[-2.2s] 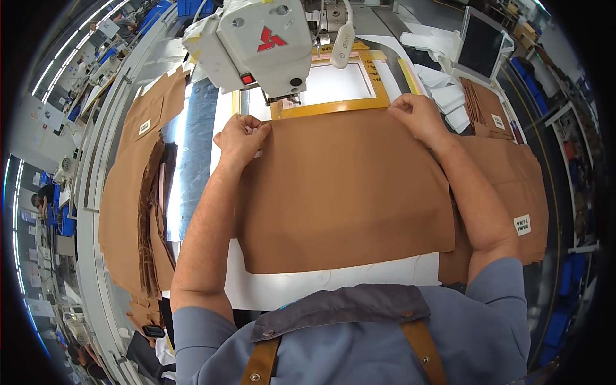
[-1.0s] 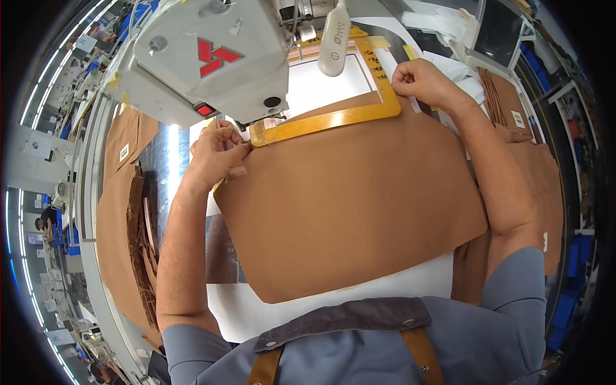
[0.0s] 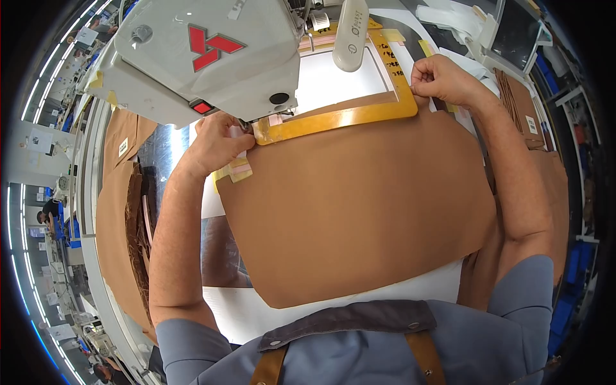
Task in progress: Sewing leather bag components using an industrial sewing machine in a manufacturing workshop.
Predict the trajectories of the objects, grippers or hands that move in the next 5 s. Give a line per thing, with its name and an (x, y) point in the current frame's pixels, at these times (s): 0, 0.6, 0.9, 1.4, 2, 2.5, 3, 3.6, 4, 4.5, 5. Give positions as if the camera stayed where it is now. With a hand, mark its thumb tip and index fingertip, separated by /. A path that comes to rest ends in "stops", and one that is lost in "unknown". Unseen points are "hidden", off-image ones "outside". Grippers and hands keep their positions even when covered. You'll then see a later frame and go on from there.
large brown fabric panel: (356, 200) (356, 206) (359, 204) (349, 183) (331, 130) (329, 101) (343, 88) (348, 86) (348, 89) (333, 96) (333, 96)
left hand: (249, 136)/(242, 124) (250, 156)/(240, 151) (255, 149)/(248, 153) (243, 128)/(240, 127) (225, 78)/(221, 71) (216, 121)/(209, 107) (253, 158)/(232, 127) (262, 181)/(241, 139) (262, 185)/(239, 141) (263, 196)/(236, 150) (263, 203)/(230, 158)
right hand: (414, 89)/(418, 90) (412, 92)/(417, 93) (410, 82)/(414, 84) (399, 69)/(403, 72) (376, 29)/(384, 28) (413, 36)/(427, 39) (418, 32)/(418, 22) (442, 128)/(440, 102) (440, 144)/(444, 106) (446, 160)/(454, 119) (459, 158)/(461, 121)

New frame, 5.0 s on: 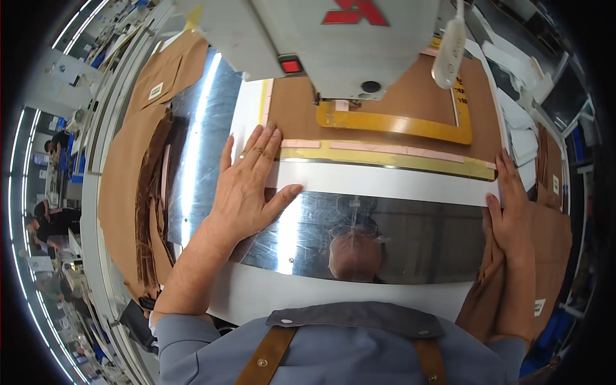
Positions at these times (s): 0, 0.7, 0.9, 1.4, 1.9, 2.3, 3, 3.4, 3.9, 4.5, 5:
left hand: (298, 185)/(275, 130) (300, 189)/(276, 131) (298, 190)/(274, 133) (300, 191)/(280, 135) (298, 186)/(276, 131) (318, 185)/(293, 131) (323, 177)/(306, 133) (319, 176)/(305, 133) (305, 174)/(295, 138) (286, 176)/(277, 134) (265, 161)/(266, 140)
right hand: (489, 194)/(500, 160) (490, 191)/(498, 159) (488, 192)/(496, 158) (488, 191)/(498, 159) (491, 186)/(498, 156) (490, 193)/(497, 161) (502, 193)/(510, 166) (514, 183)/(508, 160) (503, 190)/(506, 164) (483, 188)/(492, 156) (478, 187)/(491, 159)

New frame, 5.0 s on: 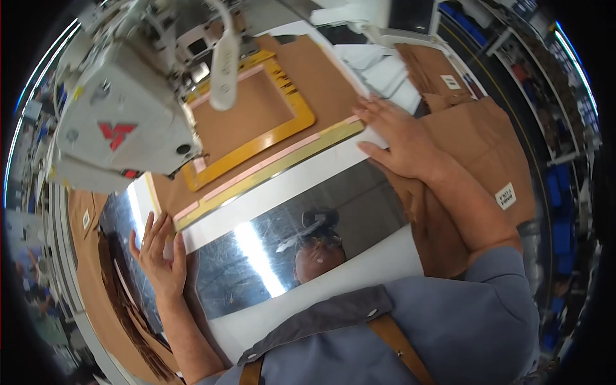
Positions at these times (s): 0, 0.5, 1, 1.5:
small brown fabric piece with white label: (441, 77) (441, 75) (428, 74) (360, 168)
left hand: (176, 235)/(169, 218) (168, 227)/(166, 226) (171, 231)/(168, 226) (280, 242)/(280, 220)
right hand: (364, 142)/(361, 109) (421, 78)/(425, 77) (436, 78)/(440, 80) (301, 165)/(306, 154)

